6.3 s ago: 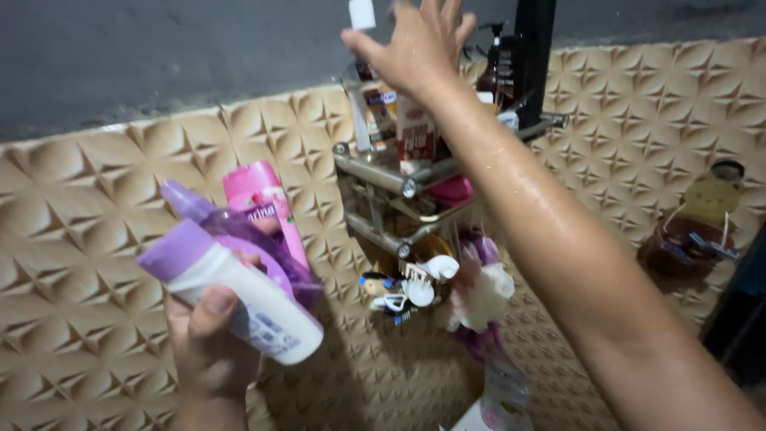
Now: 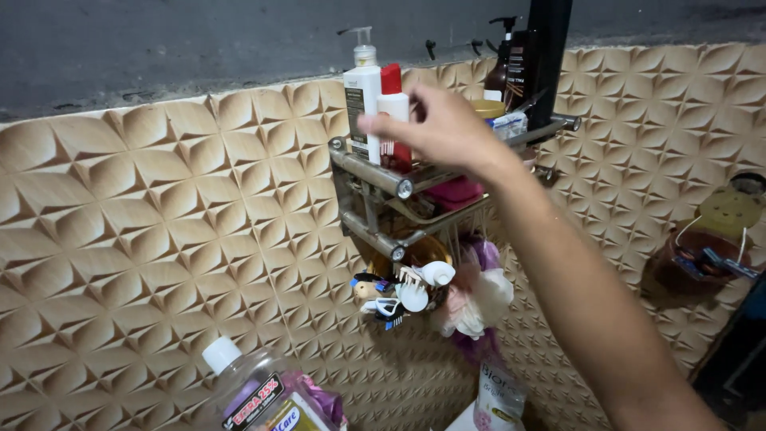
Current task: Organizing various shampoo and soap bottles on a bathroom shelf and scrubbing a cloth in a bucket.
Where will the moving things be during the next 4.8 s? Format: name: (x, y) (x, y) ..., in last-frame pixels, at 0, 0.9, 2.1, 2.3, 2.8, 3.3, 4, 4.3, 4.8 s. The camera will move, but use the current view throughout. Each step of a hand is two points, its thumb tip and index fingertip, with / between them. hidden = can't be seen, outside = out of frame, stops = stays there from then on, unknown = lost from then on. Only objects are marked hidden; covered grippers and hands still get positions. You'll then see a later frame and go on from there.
bunch of pink, purple and white bottles: hidden (159, 275) (164, 315) (162, 318) (154, 326) (162, 323) (205, 331) (196, 331) (200, 335)
clear mouthwash bottle: hidden (247, 305) (232, 337) (231, 340) (225, 345) (232, 345) (263, 352) stops
white and red bottle with red cap: (394, 122) (305, 137) stops
blue jar with gold lid: (486, 114) (400, 140) (346, 152) stops
small white and blue box: (510, 125) hidden hidden hidden (412, 140) (391, 143) (380, 154) stops
right hand: (371, 110)/(393, 112) (375, 120)/(412, 89) (344, 112)/(350, 116) (373, 86)/(368, 102) (424, 134)/(416, 134) (395, 113)/(382, 121) (398, 135)/(420, 115) (396, 133)/(421, 117) (379, 127)/(409, 110)

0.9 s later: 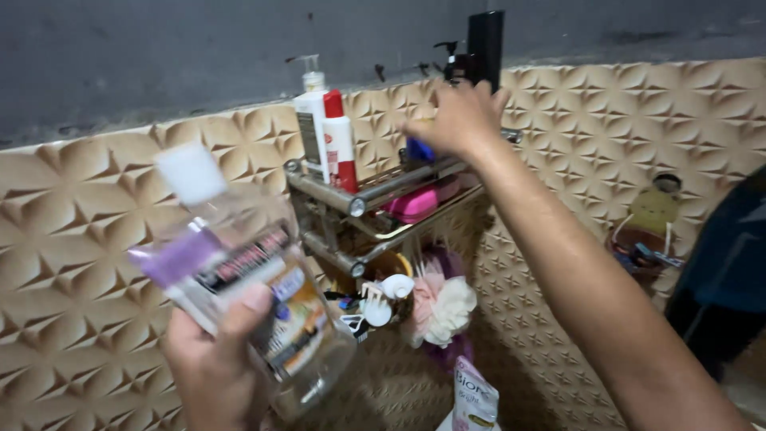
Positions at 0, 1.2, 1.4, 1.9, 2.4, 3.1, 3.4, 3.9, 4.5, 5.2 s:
bunch of pink, purple and white bottles: (186, 266) (188, 305) (186, 307) (178, 315) (185, 312) (223, 323) (215, 322) (219, 327) (215, 332) (209, 323)
clear mouthwash bottle: (266, 299) (250, 330) (249, 332) (243, 337) (249, 338) (277, 347) (270, 347) (275, 349) (272, 353) (265, 347)
blue jar with gold lid: (420, 146) (368, 157) stops
small white and blue box: hidden hidden hidden (433, 146) (417, 148) (402, 159) stops
small white jar with red print: hidden (432, 118) (432, 118) (432, 118) hidden hidden hidden hidden (373, 105) (376, 65)
left hand: (249, 298)/(237, 263) (230, 321)/(239, 280) (230, 324)/(238, 281) (225, 332)/(227, 289) (231, 333)/(236, 291) (259, 349)/(248, 304) (258, 348)/(250, 299) (260, 350)/(249, 302) (259, 351)/(249, 304) (249, 345)/(243, 299)
right hand: (395, 126)/(433, 96) (366, 117)/(370, 121) (395, 92)/(389, 107) (443, 141)/(434, 140) (416, 119)/(402, 127) (416, 141)/(438, 122) (414, 139)/(439, 124) (398, 132)/(428, 116) (368, 93)/(386, 83) (380, 47)/(397, 26)

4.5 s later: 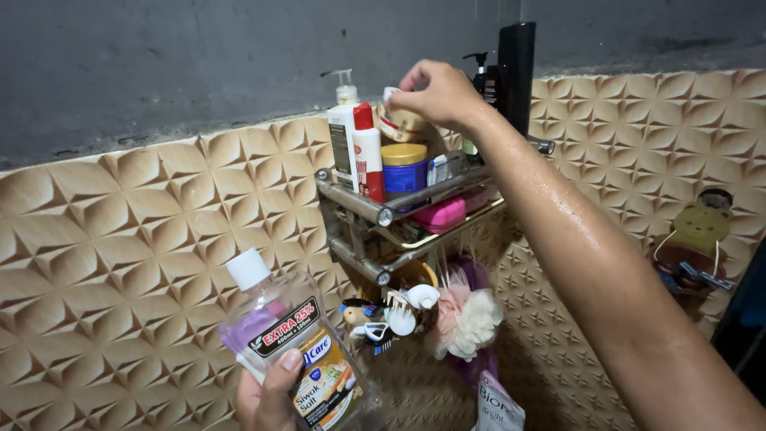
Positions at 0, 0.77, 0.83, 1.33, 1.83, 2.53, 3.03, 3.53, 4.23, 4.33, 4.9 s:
small white jar with red print: (401, 117) (404, 79) (401, 95) (393, 118) (417, 125) (422, 146) (426, 155) (426, 155) (426, 155) (426, 155) hidden
dark brown conditioner bottle: (492, 89) (492, 89) (492, 89) (492, 89) (492, 89) (492, 89) (481, 96) (474, 101) (453, 96) (454, 78) (427, 89)
right hand: (392, 108)/(409, 97) (405, 64)/(420, 44) (393, 80)/(409, 57) (383, 102)/(394, 82) (410, 119)/(426, 112) (410, 135)/(412, 131) (434, 105)/(435, 110) (460, 125)/(499, 114) (435, 109)/(460, 102) (440, 82)/(463, 77) (410, 104)/(432, 87)

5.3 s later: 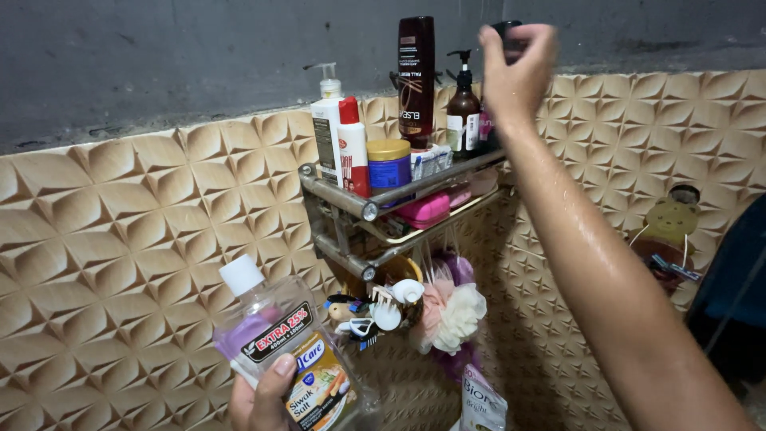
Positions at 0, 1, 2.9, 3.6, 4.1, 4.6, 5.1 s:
bunch of pink, purple and white bottles: (243, 339) (243, 345) (249, 333) hidden hidden outside hidden
clear mouthwash bottle: (296, 362) (296, 364) (296, 355) hidden hidden outside hidden
tall black shampoo bottle: (500, 74) (436, 77) (436, 77) (436, 77) hidden hidden hidden
brown pump bottle with white label: (463, 116) (461, 95) (455, 118) (457, 105) (457, 105) hidden hidden
right hand: (478, 45)/(509, 42) (422, 124)/(449, 103) (453, 111)/(471, 93) (395, 393)/(383, 387) unknown

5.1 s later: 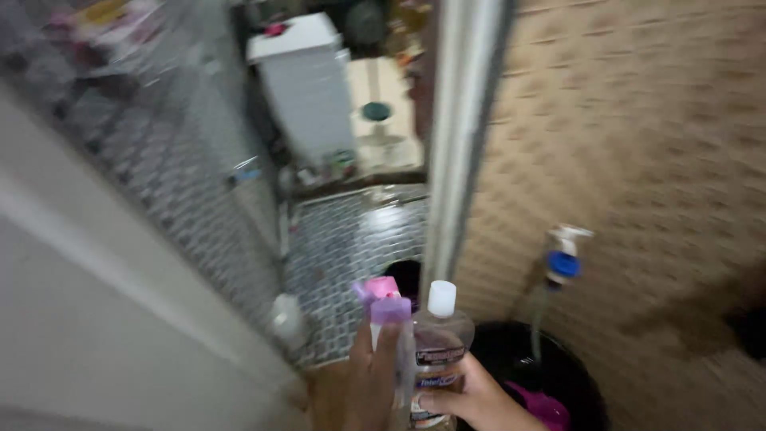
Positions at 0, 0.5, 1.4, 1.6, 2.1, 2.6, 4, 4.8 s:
bunch of pink, purple and white bottles: (385, 335) (276, 283) (283, 158) (291, 144) (311, 93) (355, 59) outside (333, 1)
clear mouthwash bottle: (437, 365) (378, 254) (337, 163) (331, 147) (335, 101) (375, 80) outside outside
left hand: (389, 324)/(395, 307) (264, 268)/(287, 272) (271, 145)/(283, 157) (286, 133)/(293, 143) (315, 87)/(317, 94) (359, 51)/(363, 62) outside outside/(337, 2)
right hand: (426, 396)/(420, 338) (368, 270)/(371, 250) (332, 159)/(338, 153) (327, 143)/(333, 138) (333, 95)/(336, 97) (375, 75)/(376, 81) outside/(348, 2) outside

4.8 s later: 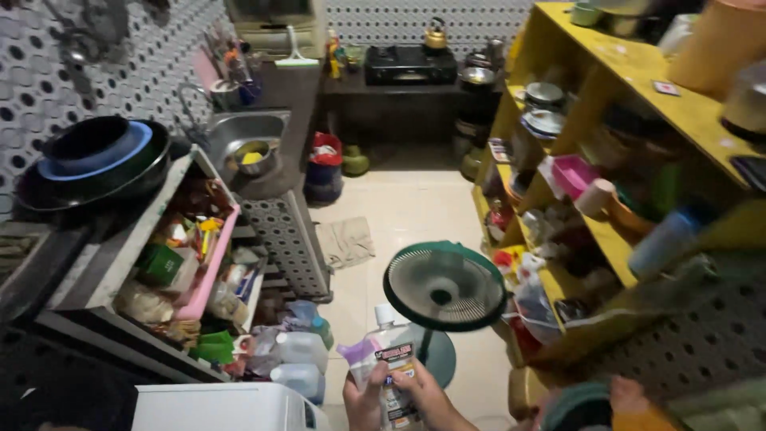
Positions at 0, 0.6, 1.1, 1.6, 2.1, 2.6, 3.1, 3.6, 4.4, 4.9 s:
bunch of pink, purple and white bottles: (359, 363) (354, 277) (360, 176) (384, 144) (388, 126) (391, 99) (399, 99) (388, 145) (371, 154) hidden
clear mouthwash bottle: (397, 377) (385, 297) (383, 197) (402, 169) (404, 144) (409, 108) (423, 99) (408, 117) (373, 132) hidden
left hand: (381, 367)/(374, 353) (370, 278)/(364, 269) (375, 174)/(368, 171) (396, 146)/(393, 146) (392, 124)/(396, 129) (396, 100)/(397, 102) (398, 89)/(400, 96) (384, 137)/(385, 142) (369, 151)/(366, 157) (370, 142)/(360, 148)
right hand: (399, 373)/(389, 359) (384, 289)/(380, 285) (383, 187)/(380, 187) (402, 161)/(403, 162) (404, 142)/(405, 144) (412, 104)/(407, 108) (425, 96)/(424, 92) (410, 112)/(407, 114) (376, 130)/(374, 131) (376, 133)/(371, 135)

